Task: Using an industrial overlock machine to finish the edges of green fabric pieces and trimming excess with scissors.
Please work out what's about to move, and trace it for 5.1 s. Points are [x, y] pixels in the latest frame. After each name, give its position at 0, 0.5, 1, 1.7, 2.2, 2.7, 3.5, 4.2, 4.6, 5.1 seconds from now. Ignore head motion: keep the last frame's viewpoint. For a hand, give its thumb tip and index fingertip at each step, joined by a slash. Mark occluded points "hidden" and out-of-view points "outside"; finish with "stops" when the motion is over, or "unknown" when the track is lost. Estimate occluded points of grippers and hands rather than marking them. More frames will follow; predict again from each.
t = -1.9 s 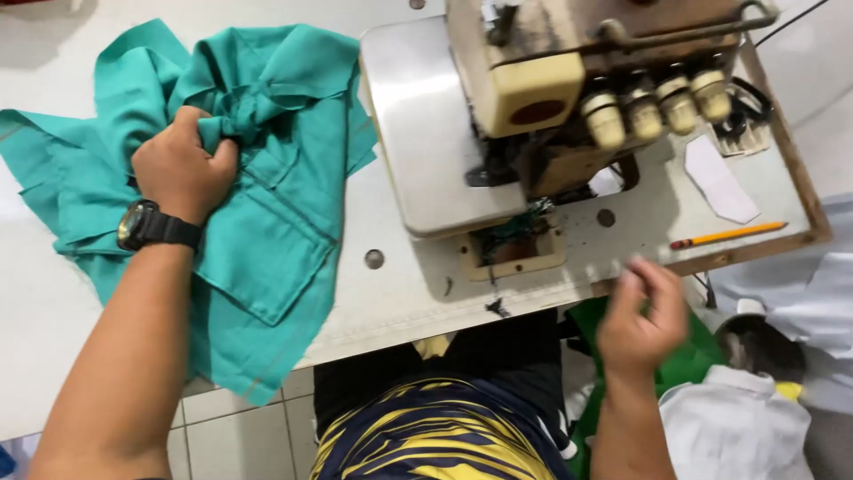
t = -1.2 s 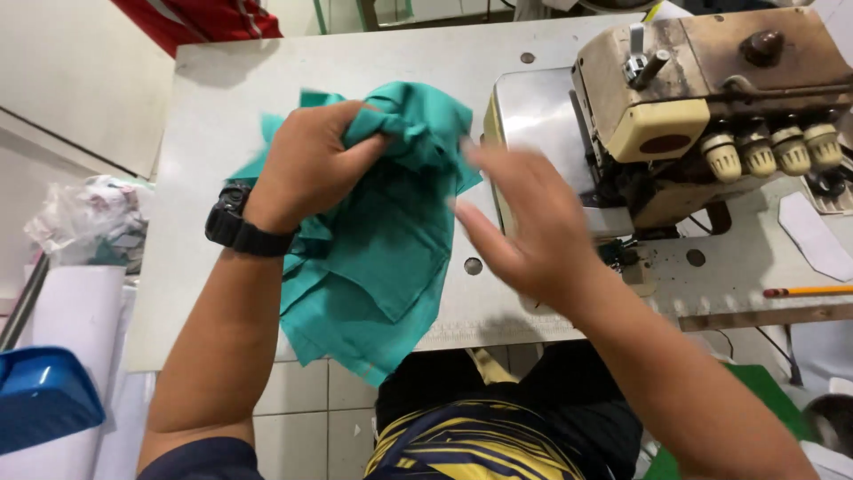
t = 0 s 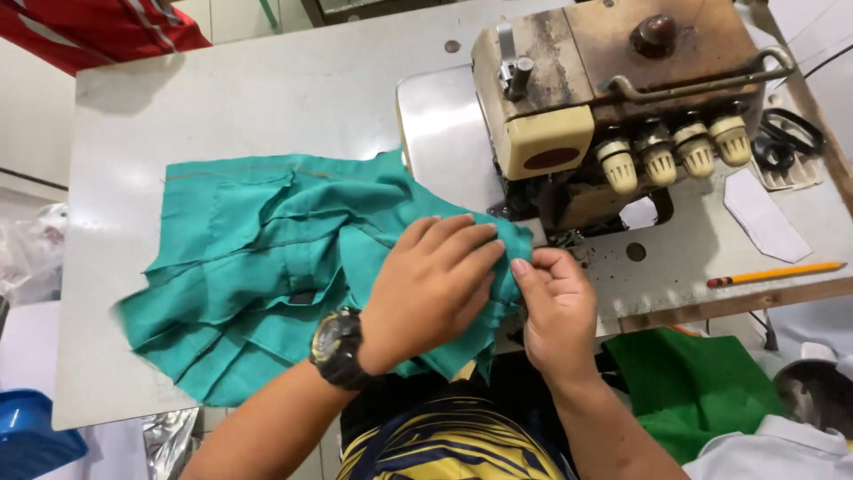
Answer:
teal green fabric garment: [307, 267] [349, 251] [343, 252] [348, 250] [333, 244] [378, 245] [353, 238] [383, 198] [383, 198] [365, 247]
black-handled scissors: [780, 136] [780, 136] [780, 136] [780, 136] [780, 136] [780, 136] [780, 136] [768, 117] [826, 114] [823, 161]
left hand: [493, 274]/[501, 246] [514, 255]/[523, 227] [503, 247]/[513, 219] [509, 263]/[514, 234] [488, 205]/[492, 171] [357, 234]/[360, 230] [498, 247]/[487, 213] [466, 267]/[462, 232] [416, 260]/[415, 241] [527, 285]/[520, 260]
right hand: [519, 263]/[521, 265] [538, 257]/[555, 230] [534, 273]/[548, 253] [535, 295]/[529, 294] [523, 274]/[516, 266] [536, 303]/[527, 310] [537, 283]/[525, 283] [753, 139]/[770, 115] [806, 146]/[814, 132] [568, 261]/[578, 242]

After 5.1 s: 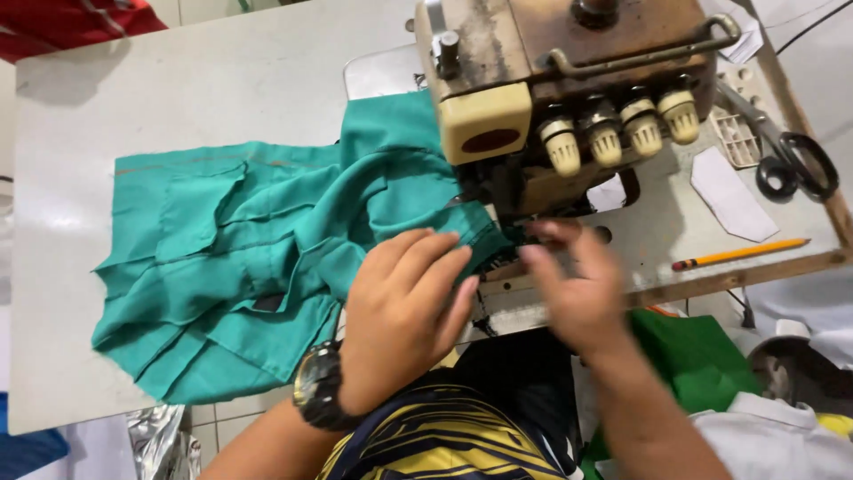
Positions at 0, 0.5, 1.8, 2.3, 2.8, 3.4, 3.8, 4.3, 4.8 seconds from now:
teal green fabric garment: [293, 247] [281, 252] [259, 217] [244, 228] [228, 254] [210, 252] stops
black-handled scissors: [777, 143] [777, 143] [777, 143] [777, 143] [772, 138] [796, 141] [663, 377] [439, 287] [434, 274]
left hand: [475, 279]/[468, 254] [486, 257]/[484, 222] [456, 207]/[441, 150] [432, 152]/[415, 97] [358, 209]/[349, 191] [358, 187]/[354, 176] [370, 205]/[367, 203] [376, 212]/[372, 214] [373, 215]/[372, 217]
right hand: [531, 250]/[541, 230] [498, 271]/[488, 278] [496, 247]/[497, 217] [525, 276]/[521, 250] [793, 185]/[796, 157] [783, 174]/[802, 132] [669, 448]/[660, 345] [487, 324]/[464, 276] [487, 313]/[460, 268]

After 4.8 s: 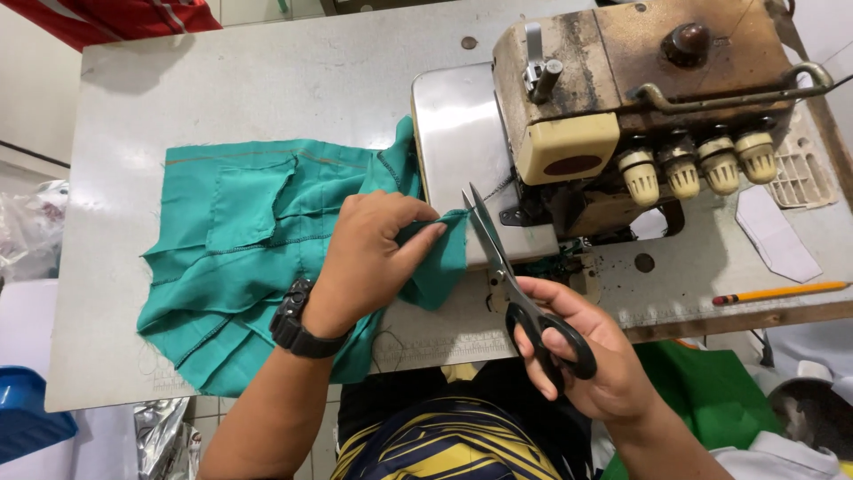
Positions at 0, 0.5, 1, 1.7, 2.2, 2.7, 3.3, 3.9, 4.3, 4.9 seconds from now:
teal green fabric garment: [287, 253] [287, 254] [291, 248] [283, 260] [291, 257] [253, 265] [250, 262] [251, 263] [255, 256] [265, 258]
black-handled scissors: [517, 293] [508, 281] [496, 276] [459, 335] [441, 367] [390, 329] [385, 389] [345, 392] [333, 381] [576, 386]
left hand: [439, 228]/[437, 230] [447, 239]/[443, 242] [445, 253]/[438, 254] [208, 263]/[190, 241] [244, 204]/[211, 219] [303, 299]/[297, 286] [284, 319]/[299, 319] [321, 335]/[333, 338] [339, 340]/[348, 348] [153, 333]/[92, 307]
right hand: [550, 334]/[515, 286] [536, 317]/[501, 271] [525, 322]/[496, 269] [493, 397]/[488, 314] [486, 418]/[468, 337] [452, 369]/[428, 307] [449, 428]/[428, 364] [427, 421]/[398, 370] [419, 414]/[392, 361] [627, 395]/[601, 423]

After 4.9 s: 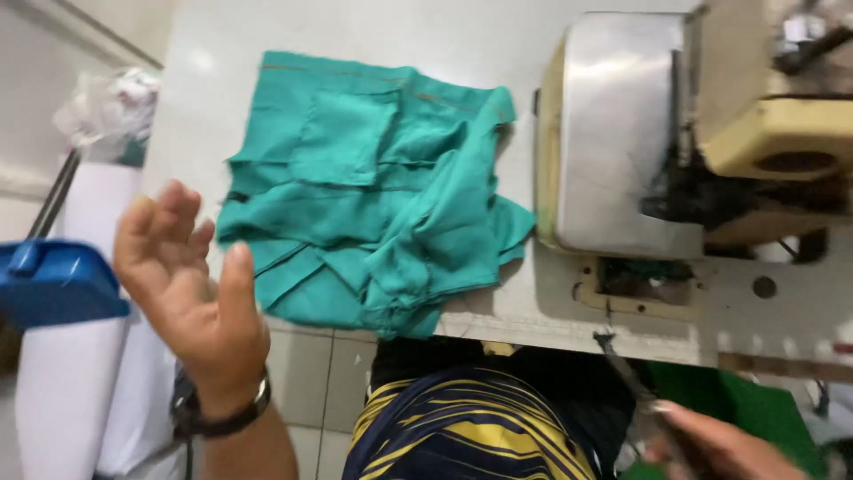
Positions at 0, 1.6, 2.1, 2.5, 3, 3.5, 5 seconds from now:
teal green fabric garment: [373, 200] hidden [193, 71] [296, 168] [321, 207] [323, 215] [468, 362]
black-handled scissors: [646, 400] hidden hidden hidden hidden hidden outside
right hand: [692, 419]/[655, 440] outside outside [468, 277]/[444, 256] [469, 308]/[459, 299] [463, 342]/[474, 338] [731, 381]/[710, 370]

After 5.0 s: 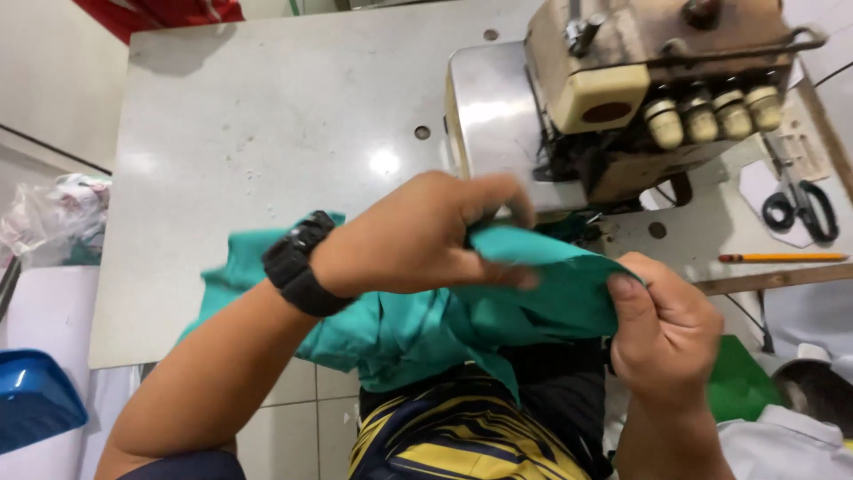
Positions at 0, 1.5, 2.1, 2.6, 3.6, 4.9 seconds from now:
teal green fabric garment: [420, 313] [471, 283] [477, 279] [462, 280] [481, 282] [480, 265]
left hand: [512, 259]/[502, 229] [531, 178]/[508, 176] [537, 168]/[506, 162] [571, 215]/[571, 193] [553, 193]/[549, 162] [526, 104]/[519, 107]
right hand: [619, 277]/[607, 279] [561, 290]/[541, 281] [562, 285]/[543, 272] [561, 292]/[547, 286] [557, 286]/[544, 284] [566, 311]/[553, 310]

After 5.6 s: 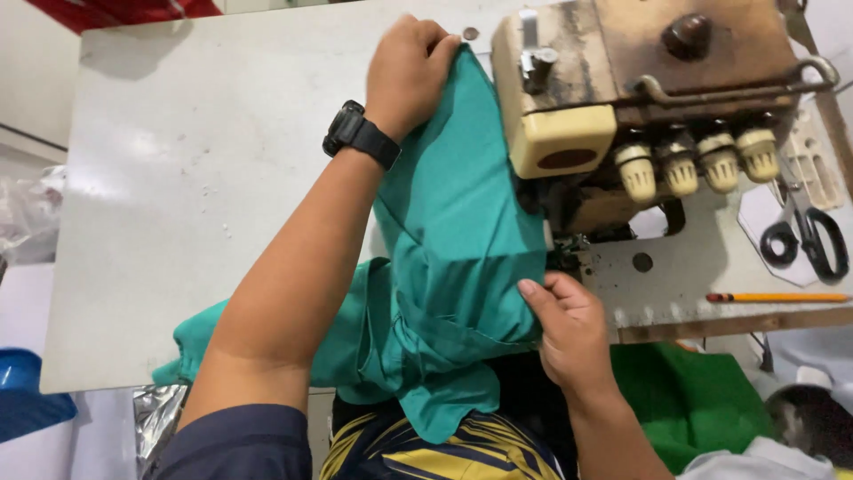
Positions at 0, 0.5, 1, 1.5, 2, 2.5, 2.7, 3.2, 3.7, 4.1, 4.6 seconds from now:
teal green fabric garment: [433, 273] [433, 272] [435, 265] [431, 271] [444, 272] [437, 255] [441, 259] [446, 290] [439, 281] [434, 265] [436, 276]
left hand: [454, 34]/[435, 54] [446, 64]/[452, 51] [425, 12]/[407, 48] [449, 43]/[445, 53] [459, 42]/[451, 49] outside/[420, 1] [414, 15]/[397, 12] [499, 187]/[512, 152] [495, 176]/[509, 144] [495, 142]/[497, 87] [508, 169]/[517, 126]
right hand: [524, 285]/[522, 291] [528, 286]/[524, 285] [529, 288]/[522, 286] [518, 304]/[510, 304] [528, 349]/[518, 346] [527, 289]/[522, 300] [522, 282]/[536, 308] [532, 299]/[540, 279] [532, 282]/[524, 291] [524, 277]/[528, 268] [533, 274]/[541, 234]

